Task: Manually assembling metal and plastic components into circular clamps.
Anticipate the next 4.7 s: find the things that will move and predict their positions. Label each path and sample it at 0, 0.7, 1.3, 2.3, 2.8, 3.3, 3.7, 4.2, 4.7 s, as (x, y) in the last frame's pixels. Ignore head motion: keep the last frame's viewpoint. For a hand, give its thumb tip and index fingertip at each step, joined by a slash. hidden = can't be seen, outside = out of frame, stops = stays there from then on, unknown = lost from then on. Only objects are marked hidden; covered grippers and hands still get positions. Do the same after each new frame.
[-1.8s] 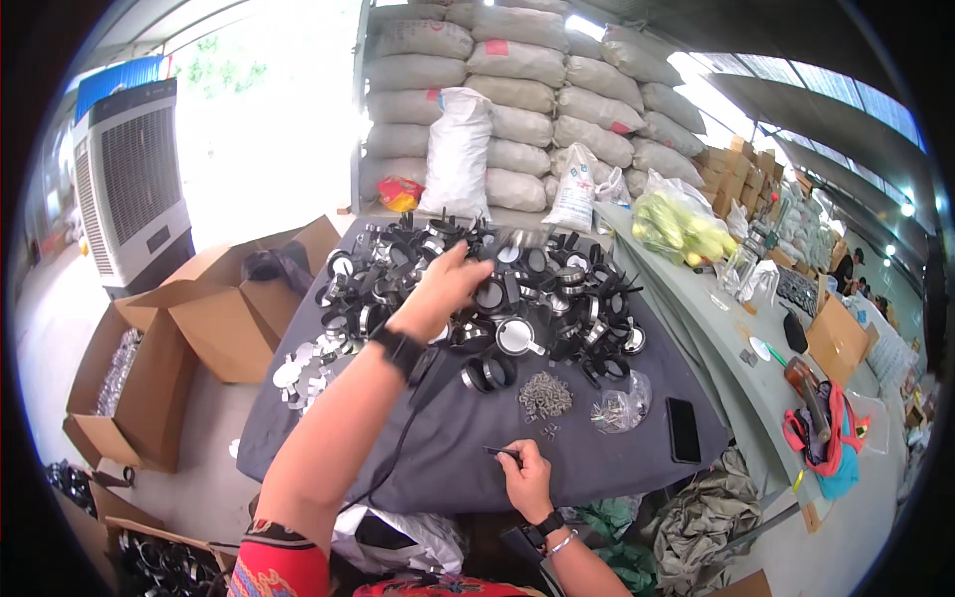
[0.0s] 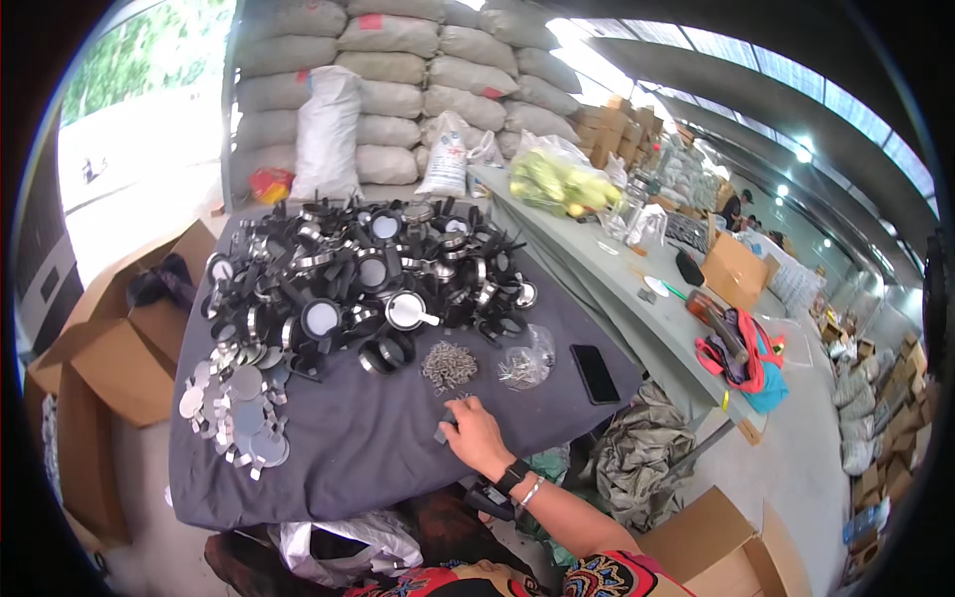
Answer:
black ring with steel band and handle: hidden (143, 493) (356, 422) (349, 422) stops
round metal disc with tab: hidden hidden hidden (268, 415) (334, 386) (342, 425) stops
left hand: outside (160, 518)/(135, 475) (336, 442)/(314, 418) (372, 457)/(364, 445) (364, 447)/(328, 411) (368, 450)/(330, 410) (367, 444)/(350, 417) (347, 442)/(347, 427) (344, 437)/(346, 427)
right hand: (449, 423)/(453, 403) (387, 437)/(388, 420) (380, 445)/(381, 433) (295, 418)/(297, 416) (359, 388)/(360, 384) (360, 426)/(360, 421) (364, 433)/(359, 428) (360, 437)/(357, 430) (472, 400)/(481, 394)

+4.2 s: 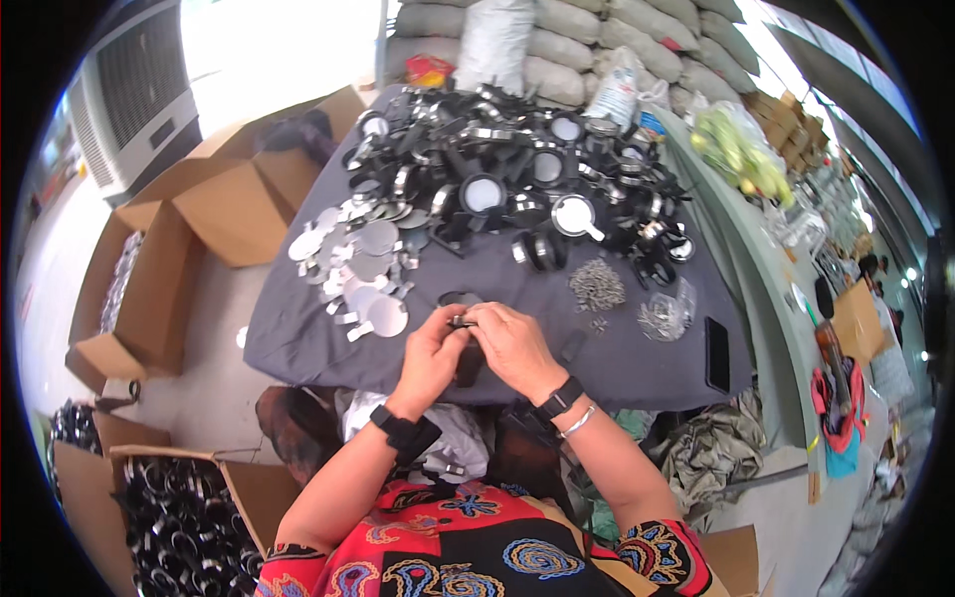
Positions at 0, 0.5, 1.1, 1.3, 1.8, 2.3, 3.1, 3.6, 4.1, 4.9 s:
small metal spring: hidden (601, 326) (581, 327) (532, 334) (467, 323) (464, 322) (468, 323) hidden hidden hidden
right hand: (482, 330)/(481, 322) (598, 330)/(609, 327) (585, 329)/(578, 330) (539, 331)/(536, 329) (485, 328)/(482, 321) (484, 324)/(471, 308) (482, 322)/(488, 296) (508, 327)/(511, 316) (652, 330)/(652, 333) (525, 331)/(525, 330)

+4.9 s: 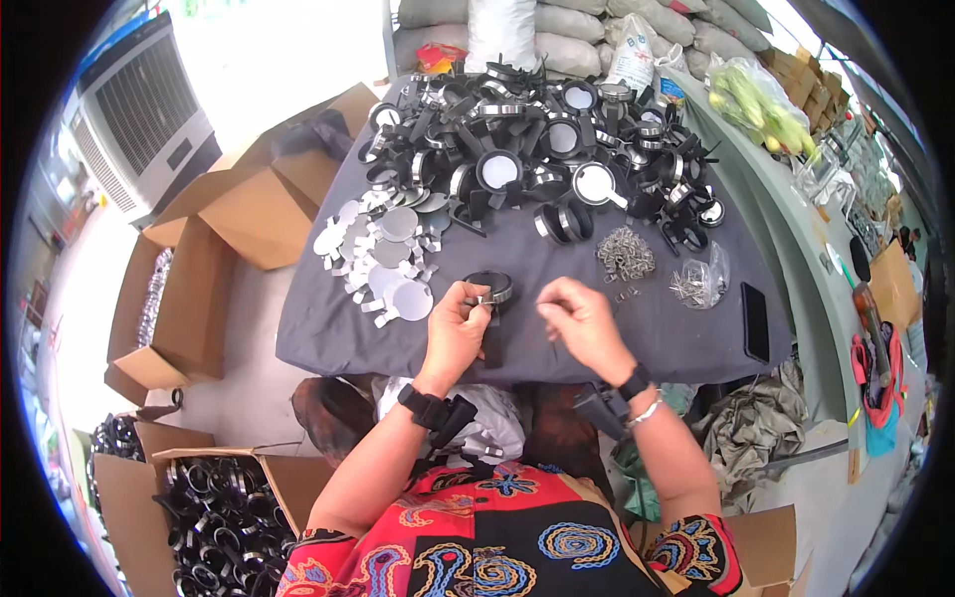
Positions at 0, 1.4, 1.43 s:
thin metal pin: (539, 306) (490, 296) (490, 295)
right hand: (549, 306)/(549, 304) (499, 294)/(499, 288) (498, 294)/(498, 288)

